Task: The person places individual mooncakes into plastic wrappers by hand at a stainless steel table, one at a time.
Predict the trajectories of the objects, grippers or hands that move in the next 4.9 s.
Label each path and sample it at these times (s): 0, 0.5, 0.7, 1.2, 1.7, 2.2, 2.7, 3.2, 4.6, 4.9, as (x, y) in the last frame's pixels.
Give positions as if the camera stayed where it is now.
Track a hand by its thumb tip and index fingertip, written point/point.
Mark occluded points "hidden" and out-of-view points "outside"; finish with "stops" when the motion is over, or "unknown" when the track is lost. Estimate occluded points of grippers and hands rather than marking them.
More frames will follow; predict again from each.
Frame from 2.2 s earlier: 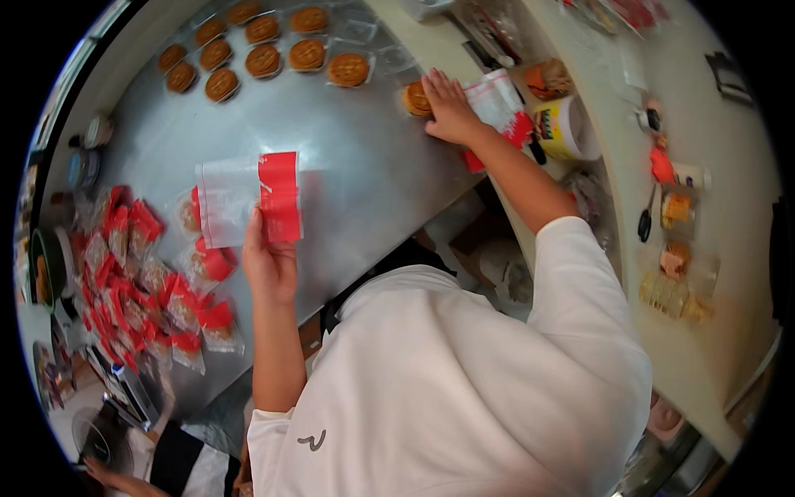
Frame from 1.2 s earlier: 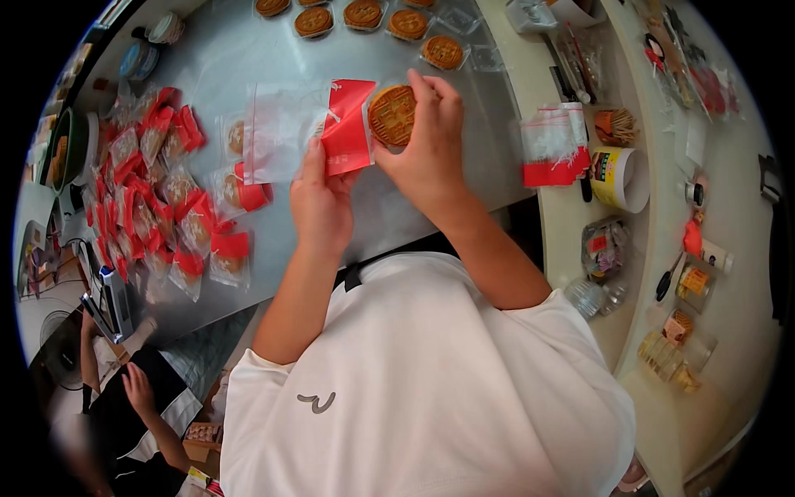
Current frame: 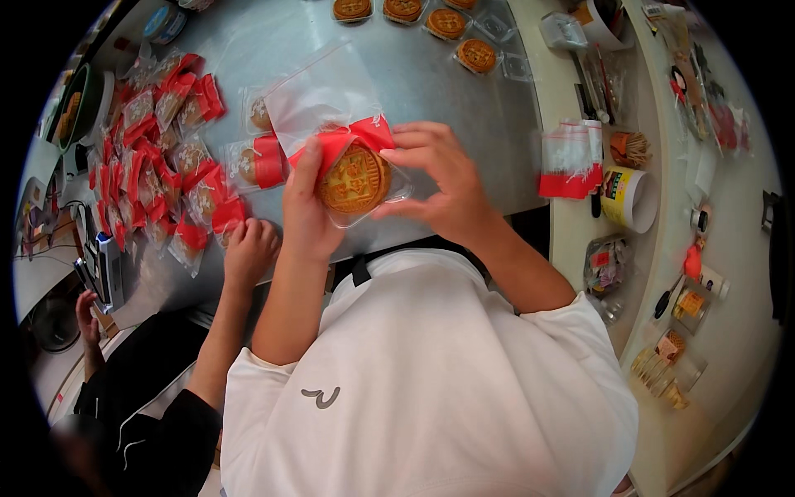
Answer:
golden mooncake in clear tray: (352, 178) (352, 150) (325, 170) (257, 199) (267, 189) stops
golden mooncake in clear tray: outside outside outside outside outside outside (286, 7) (273, 15) (366, 137) (294, 179)
red and clear plastic wrapper: (329, 109) (354, 141) (330, 168) (263, 194) (274, 183) stops
red and clear plastic wrapper: hidden hidden hidden hidden (583, 151) (257, 122) (171, 135) (160, 121) (313, 96) (298, 181)
left hand: (313, 150)/(337, 133) (360, 181)/(372, 153) (341, 194)/(347, 176) (267, 195)/(288, 184) (428, 174)/(436, 181) (276, 156)/(285, 146) (194, 169)/(204, 154) (185, 150)/(195, 130) (326, 124)/(342, 110) (319, 197)/(333, 183)
right hand: (382, 209)/(386, 139) (388, 185)/(391, 140) (363, 188)/(352, 159) (532, 177)/(558, 160) (573, 163)/(575, 164) (338, 50)/(336, 20) (292, 24)/outside (271, 37)/outside (365, 187)/(390, 92) (339, 188)/(330, 167)

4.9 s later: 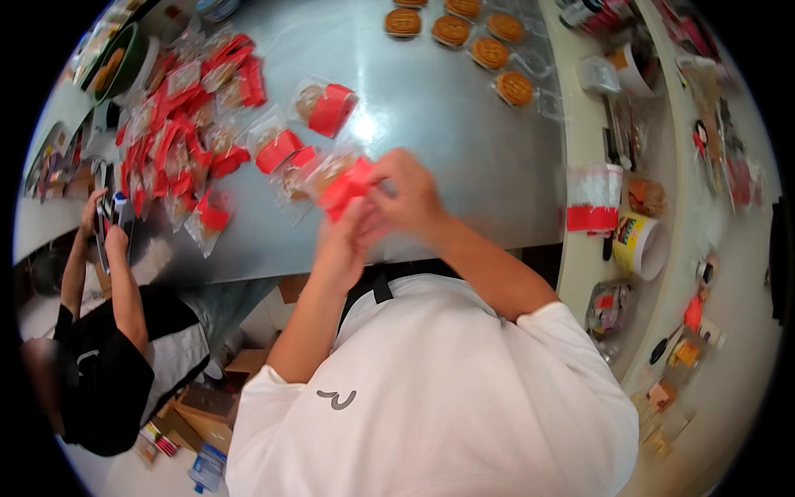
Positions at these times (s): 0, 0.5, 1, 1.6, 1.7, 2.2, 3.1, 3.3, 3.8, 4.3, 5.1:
golden mooncake in clear tray: (333, 178) (226, 194) (246, 195) hidden hidden hidden hidden hidden hidden hidden hidden
golden mooncake in clear tray: outside outside outside outside outside (349, 7) (430, 181) (404, 190) (314, 208) (309, 158) hidden
red and clear plastic wrapper: (338, 180) (228, 192) (253, 190) hidden hidden hidden hidden hidden hidden hidden hidden
red and clear plastic wrapper: hidden hidden (595, 186) (268, 116) (250, 114) (219, 101) (389, 131) (380, 137) (313, 213) (329, 164) hidden
red and clear plastic wrapper: hidden hidden hidden hidden hidden hidden hidden hidden hidden (580, 186) (344, 152)
left hand: (348, 200)/(363, 189) (238, 189)/(253, 192) (378, 208)/(386, 201) (275, 157)/(275, 143) (261, 156)/(260, 143) (229, 138)/(236, 126) (370, 165)/(382, 145) (361, 166)/(383, 151) (314, 219)/(328, 212) (332, 180)/(336, 168) (343, 165)/(355, 155)
right hand: (369, 195)/(364, 174) (557, 202)/(574, 190) (578, 187)/(582, 189) outside outside (355, 21)/outside (410, 208)/(450, 124) (417, 235)/(443, 148) (380, 214)/(366, 195) (558, 205)/(576, 192) (409, 137)/(401, 104)

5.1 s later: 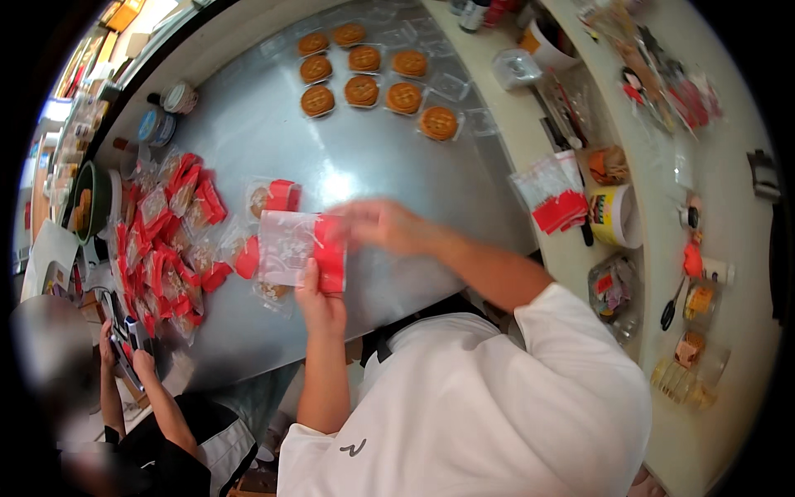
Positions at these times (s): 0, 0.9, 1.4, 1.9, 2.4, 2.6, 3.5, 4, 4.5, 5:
golden mooncake in clear tray: (318, 101) (307, 191) (377, 229) (367, 284) (349, 316) (346, 322) (299, 287) (238, 310) (236, 305) hidden
red and clear plastic wrapper: (302, 250) (230, 241) (313, 239) (320, 253) (294, 290) (294, 294) (302, 290) (240, 305) (240, 301) hidden
red and clear plastic wrapper: hidden hidden hidden hidden hidden hidden hidden (542, 184) (548, 185) (329, 224)
left hand: (306, 260)/(314, 246) (245, 248)/(255, 232) (322, 231)/(336, 216) (332, 259)/(348, 239) (326, 269)/(341, 242) (325, 272)/(342, 244) (334, 282)/(339, 257) (245, 303)/(263, 294) (395, 274)/(407, 280) (339, 236)/(343, 221)
right hand: (353, 217)/(336, 188) (313, 211)/(313, 153) (369, 248)/(384, 179) (402, 291)/(379, 225) (391, 307)/(351, 245) (394, 298)/(353, 257) (346, 277)/(333, 236) (516, 203)/(530, 184) (532, 195)/(543, 204) (405, 168)/(417, 139)

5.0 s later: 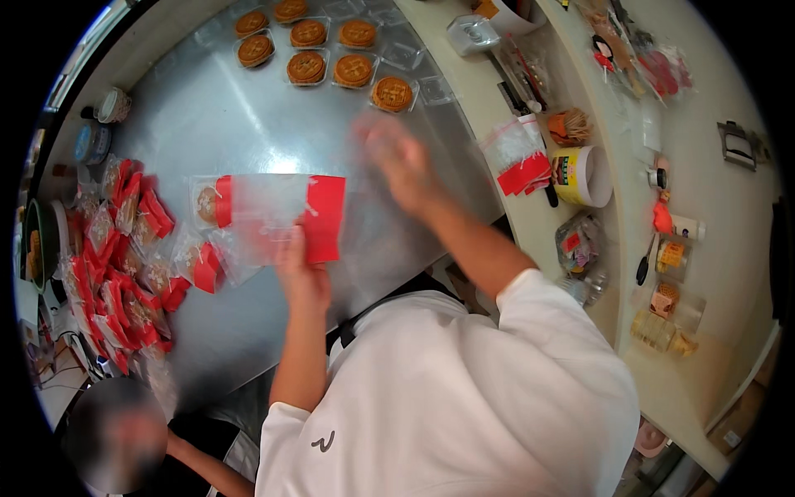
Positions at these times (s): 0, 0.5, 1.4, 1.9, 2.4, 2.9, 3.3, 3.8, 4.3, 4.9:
golden mooncake in clear tray: (393, 93) (372, 107) (361, 202) (349, 269) (310, 255) (222, 323) (204, 303) stops
golden mooncake in clear tray: (353, 71) (353, 71) (353, 71) (353, 71) (353, 71) (353, 71) (353, 71) (353, 71) (349, 95) (347, 181)
red and clear plastic wrapper: (288, 219) (245, 224) (286, 221) (290, 252) (311, 264) (228, 319) (210, 297) stops
red and clear plastic wrapper: hidden hidden hidden hidden hidden (509, 152) (505, 153) (258, 230) (238, 223) (245, 213)
left hand: (298, 229)/(300, 211) (239, 236)/(254, 217) (276, 224)/(290, 202) (308, 259)/(317, 232) (311, 275)/(317, 238) (223, 319)/(220, 304) (220, 293)/(246, 298) (265, 249)/(274, 233) (236, 243)/(240, 226) (249, 228)/(258, 210)
right hand: (364, 146)/(374, 113) (358, 126)/(383, 80) (353, 232)/(374, 160) (372, 289)/(346, 219) (335, 279)/(331, 197) (479, 174)/(497, 151) (501, 162)/(502, 152) (317, 217)/(300, 201) (344, 113)/(358, 66) (347, 214)/(352, 147)

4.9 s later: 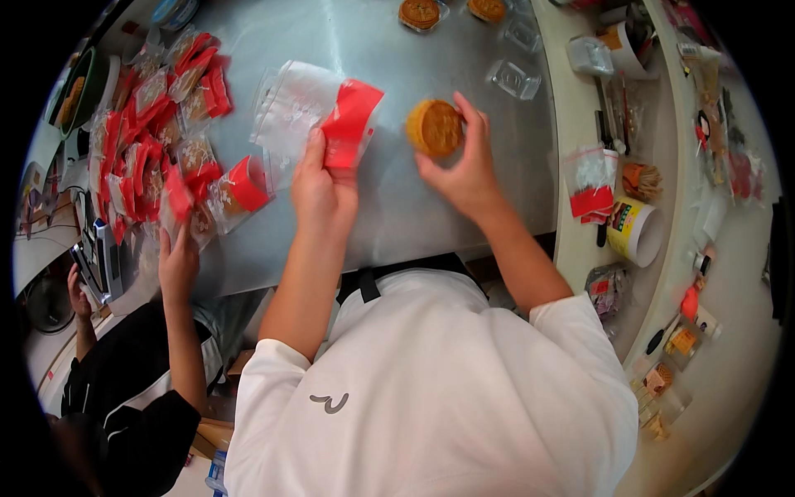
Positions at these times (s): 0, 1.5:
golden mooncake in clear tray: (435, 128) (442, 220)
red and clear plastic wrapper: (317, 117) (390, 158)
left hand: (315, 132)/(331, 119) (406, 190)/(404, 156)
right hand: (420, 160)/(454, 98) (449, 258)/(469, 173)

